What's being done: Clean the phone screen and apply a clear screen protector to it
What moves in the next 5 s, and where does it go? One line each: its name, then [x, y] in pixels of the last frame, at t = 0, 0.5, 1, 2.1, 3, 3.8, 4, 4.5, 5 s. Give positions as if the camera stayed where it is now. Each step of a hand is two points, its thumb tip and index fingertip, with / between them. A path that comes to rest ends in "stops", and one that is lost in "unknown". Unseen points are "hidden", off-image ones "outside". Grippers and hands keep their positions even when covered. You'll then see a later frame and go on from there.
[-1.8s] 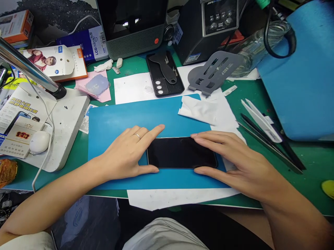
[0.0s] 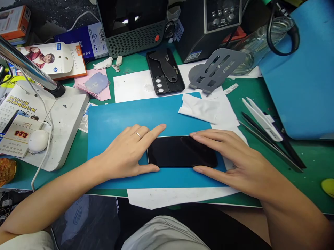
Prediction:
white cleaning cloth: [200, 108] [200, 108] [200, 108] [200, 108] [200, 108] [180, 115] [139, 143] [173, 139] [199, 138]
left hand: [159, 168]/[168, 127] [159, 168]/[169, 126] [160, 170]/[169, 125] [153, 166]/[148, 139] [149, 163]/[145, 136] [149, 162]/[145, 137] [149, 161]/[142, 137] [150, 163]/[144, 135] [150, 162]/[144, 134]
right hand: [195, 162]/[191, 135] [194, 163]/[190, 134] [195, 164]/[193, 134] [188, 166]/[185, 130] [181, 171]/[173, 146] [180, 117]/[170, 121] [147, 146]/[145, 154] [178, 144]/[173, 150] [206, 143]/[194, 146]

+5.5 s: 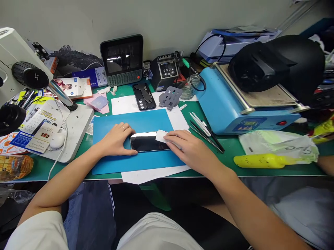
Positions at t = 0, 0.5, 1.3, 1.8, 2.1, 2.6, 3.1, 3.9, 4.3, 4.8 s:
white cleaning cloth: [162, 137] [160, 138] [163, 138] [156, 136] [149, 137] [143, 140] [144, 141] [138, 142] [137, 144] [166, 144]
right hand: [169, 142]/[162, 139] [158, 149]/[156, 139] [160, 153]/[158, 139] [152, 156]/[148, 138] [142, 159]/[140, 140] [137, 163]/[136, 144] [140, 163]/[136, 144] [135, 167]/[130, 146] [131, 171]/[129, 148] [165, 165]/[160, 145]

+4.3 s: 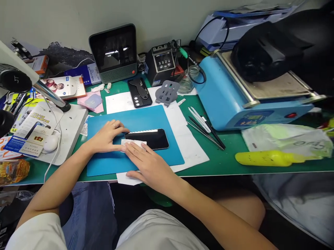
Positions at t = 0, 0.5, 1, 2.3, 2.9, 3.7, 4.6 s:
white cleaning cloth: [131, 144] [161, 144] [149, 144] [132, 144] [153, 138] [159, 135] [142, 139]
left hand: [128, 153]/[130, 133] [129, 150]/[131, 134] [127, 149]/[131, 133] [132, 155]/[135, 127] [131, 157]/[134, 127] [131, 154]/[133, 128] [129, 153]/[128, 135]
right hand: [127, 172]/[123, 149] [161, 166]/[155, 145] [148, 164]/[140, 147] [123, 172]/[125, 146] [146, 161]/[146, 138] [150, 161]/[154, 134] [141, 160]/[138, 143]

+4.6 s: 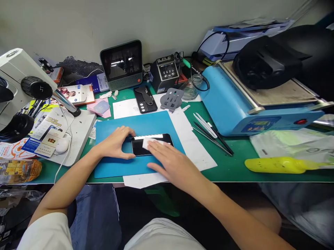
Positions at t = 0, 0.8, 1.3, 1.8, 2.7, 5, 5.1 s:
white cleaning cloth: [149, 142] [152, 141] [165, 133] [167, 132] [164, 136] [164, 148] [165, 141]
left hand: [136, 156]/[135, 139] [145, 137]/[142, 138] [160, 138]/[156, 125] [166, 127]/[154, 133] [159, 129]/[160, 129] [176, 156]/[179, 149] [177, 150]/[170, 139]
right hand: [148, 163]/[145, 146] [160, 145]/[154, 147] [168, 130]/[164, 132] [168, 135]/[162, 123] [168, 140]/[169, 143] [168, 149]/[162, 152] [169, 141]/[163, 143]

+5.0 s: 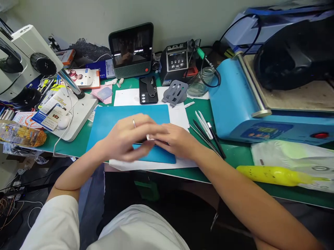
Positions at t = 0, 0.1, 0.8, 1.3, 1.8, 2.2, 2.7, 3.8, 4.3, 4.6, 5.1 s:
white cleaning cloth: [150, 138] [152, 131] [148, 133] [153, 149] [151, 137] [161, 129] [154, 133] [157, 119] [153, 133] [159, 134] [155, 130]
left hand: [149, 141]/[157, 136] [157, 138]/[155, 128] [136, 128]/[144, 131] [148, 153]/[150, 144] [146, 132]/[143, 134] [148, 126]/[147, 125] [142, 126]/[153, 120] [145, 121]/[150, 121] [151, 151]/[153, 140] [155, 149]/[157, 142] [165, 153]/[163, 131]
right hand: [153, 139]/[149, 141] [156, 131]/[150, 133] [154, 139]/[146, 137] [151, 147]/[146, 145] [149, 152]/[145, 129] [161, 126]/[156, 130] [157, 128]/[153, 128] [162, 128]/[155, 128] [155, 154]/[149, 140] [152, 157]/[145, 144] [164, 160]/[155, 150]

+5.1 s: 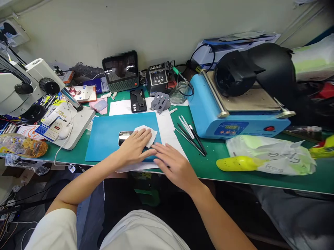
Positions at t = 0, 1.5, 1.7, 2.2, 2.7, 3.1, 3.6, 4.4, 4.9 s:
white cleaning cloth: [146, 135] [126, 138] [124, 140] [123, 140] [144, 141] [149, 140] [146, 139] [139, 141] [141, 138]
left hand: [156, 154]/[153, 136] [139, 151]/[129, 135] [137, 154]/[127, 136] [140, 157]/[129, 137] [159, 164]/[147, 139] [165, 163]/[154, 140] [157, 154]/[150, 138] [145, 155]/[148, 141] [152, 155]/[147, 139]
right hand: [155, 160]/[147, 152] [154, 154]/[155, 134] [154, 154]/[156, 133] [153, 154]/[155, 135] [153, 155]/[155, 134] [157, 151]/[153, 136] [158, 150]/[155, 134] [156, 150]/[155, 134] [155, 152]/[156, 135]

